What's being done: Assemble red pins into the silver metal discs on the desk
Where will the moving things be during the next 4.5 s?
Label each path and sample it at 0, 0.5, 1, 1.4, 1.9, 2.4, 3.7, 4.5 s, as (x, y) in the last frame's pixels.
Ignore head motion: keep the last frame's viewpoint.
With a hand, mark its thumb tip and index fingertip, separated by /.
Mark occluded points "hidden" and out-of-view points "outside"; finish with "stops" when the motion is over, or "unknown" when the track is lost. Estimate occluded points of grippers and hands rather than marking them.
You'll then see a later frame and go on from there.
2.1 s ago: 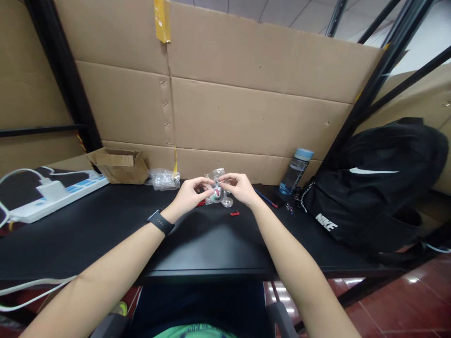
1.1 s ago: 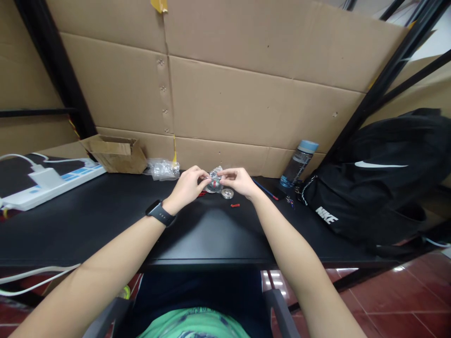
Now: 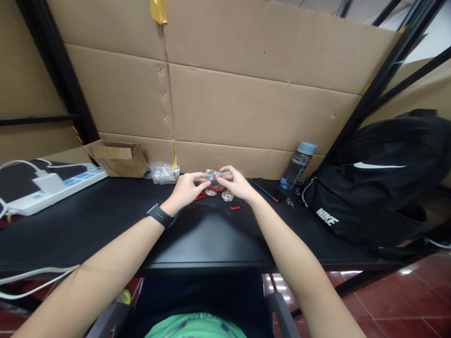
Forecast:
clear plastic bag of metal discs: (216, 177) (215, 181) (216, 176) (213, 181) (213, 181) (222, 185) (224, 191) (223, 192)
left hand: (211, 183)/(211, 178) (208, 181)/(211, 180) (215, 188)/(217, 183) (210, 179)/(208, 173) (212, 182)/(210, 173) (213, 186)/(213, 178) (215, 199)/(219, 194) (208, 200)/(209, 197)
right hand: (217, 180)/(219, 174) (212, 179)/(210, 185) (217, 178)/(214, 179) (215, 186)/(211, 178) (213, 184)/(212, 183) (221, 184)/(220, 180) (225, 188)/(227, 193) (224, 190)/(225, 189)

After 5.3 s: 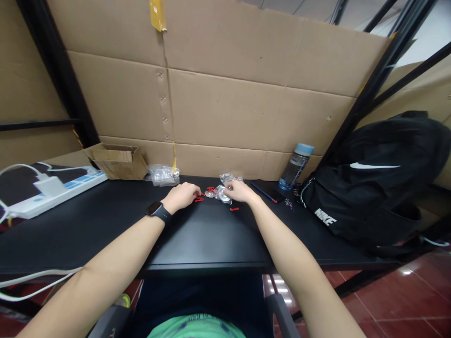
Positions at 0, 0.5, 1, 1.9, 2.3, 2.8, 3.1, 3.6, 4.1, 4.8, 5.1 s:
clear plastic bag of metal discs: (223, 193) (223, 194) (220, 198) (223, 198) (220, 204) (219, 202) (219, 201) (219, 198) (224, 199) (229, 203) (229, 203)
left hand: (194, 196)/(200, 196) (195, 191)/(200, 191) (210, 203)/(214, 206) (209, 207)/(213, 210) (208, 207)/(213, 210) (208, 208)/(213, 210) (209, 208)/(213, 211) (208, 208)/(213, 211) (209, 209)/(212, 211) (204, 203)/(209, 204) (202, 202)/(210, 203)
right hand: (224, 192)/(225, 191) (223, 192)/(223, 188) (219, 193)/(217, 186) (224, 178)/(218, 182) (213, 198)/(212, 197) (219, 208)/(215, 195) (217, 210)/(211, 191) (219, 204)/(209, 189) (224, 202)/(215, 196) (233, 210)/(224, 198) (235, 208)/(224, 198)

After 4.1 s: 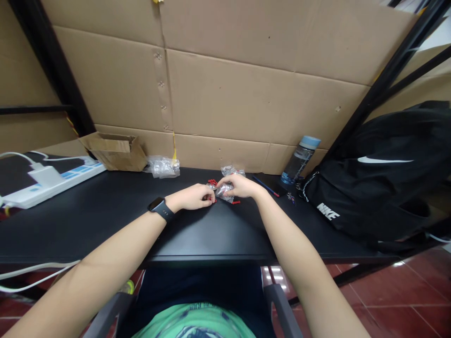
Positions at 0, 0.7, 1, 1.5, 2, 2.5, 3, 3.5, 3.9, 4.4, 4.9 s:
clear plastic bag of metal discs: (226, 192) (231, 196) (232, 196) (233, 202) stops
left hand: (210, 202)/(213, 204) (205, 196)/(210, 197) (203, 194)/(212, 195) (204, 195)/(210, 197) (205, 196)/(209, 198) (205, 197)/(207, 198) (208, 194)/(208, 195) (212, 185)/(213, 185) (208, 183)/(207, 179) (198, 181)/(199, 178) (198, 176)/(197, 173)
right hand: (225, 195)/(216, 188) (234, 203)/(225, 191) (237, 201)/(225, 190) (220, 184)/(218, 178) (215, 194)/(213, 182) (215, 192)/(208, 186) (216, 191)/(210, 184) (213, 189)/(210, 187) (216, 183)/(214, 185) stops

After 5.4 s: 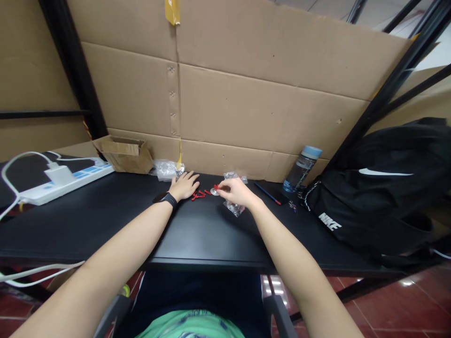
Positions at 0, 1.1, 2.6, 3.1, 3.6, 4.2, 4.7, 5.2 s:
small clear plastic parts bag: (180, 169) (180, 170) hidden (196, 174) stops
left hand: (199, 182)/(199, 176) (196, 178)/(196, 177) (201, 174)/(204, 176) (205, 195)/(206, 194) (203, 189)/(205, 193) (215, 189)/(217, 191) (213, 197)/(219, 191) (215, 190)/(219, 189)
right hand: (218, 192)/(218, 194) (219, 192)/(218, 194) (226, 187)/(223, 189) (223, 189)/(221, 191) (223, 190)/(220, 192) (222, 190)/(219, 190) (224, 190)/(220, 190) (227, 187)/(224, 188)

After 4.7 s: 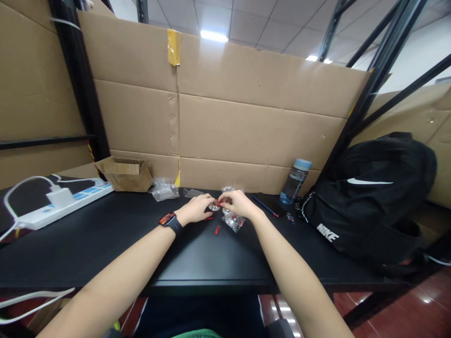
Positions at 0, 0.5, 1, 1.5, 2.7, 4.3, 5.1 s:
clear plastic bag of metal discs: (233, 221) (233, 221) (233, 221) (234, 218) (234, 201) (219, 187) (233, 195)
red pin: (220, 203) (221, 204) (233, 197) (237, 199) (247, 187) (234, 181) (248, 189)
left hand: (211, 212)/(217, 206) (213, 205)/(217, 204) (217, 215)/(222, 211) (217, 215)/(221, 212) (217, 218)/(225, 215) (218, 194)/(218, 180) (220, 209)/(221, 210)
right hand: (222, 205)/(218, 205) (224, 202)/(222, 203) (231, 201)/(233, 203) (232, 215)/(238, 205) (238, 202)/(248, 192) (220, 194)/(234, 188) (237, 194)/(246, 191)

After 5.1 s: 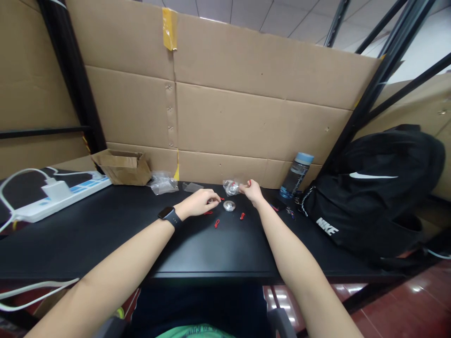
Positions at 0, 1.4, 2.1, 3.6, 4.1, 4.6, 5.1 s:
red pin: (249, 183) hidden (230, 181) (230, 182) (232, 182) (231, 183) hidden
red pin: (216, 223) (222, 199) (219, 190) (213, 185) stops
left hand: (220, 203)/(221, 204) (219, 200)/(222, 200) (217, 187)/(217, 189) (213, 185)/(213, 186) stops
right hand: (238, 188)/(246, 185) (231, 212)/(234, 201) (217, 194)/(231, 187) (214, 193)/(230, 187) (217, 190)/(231, 186) (215, 194)/(231, 187) (215, 195)/(230, 187)

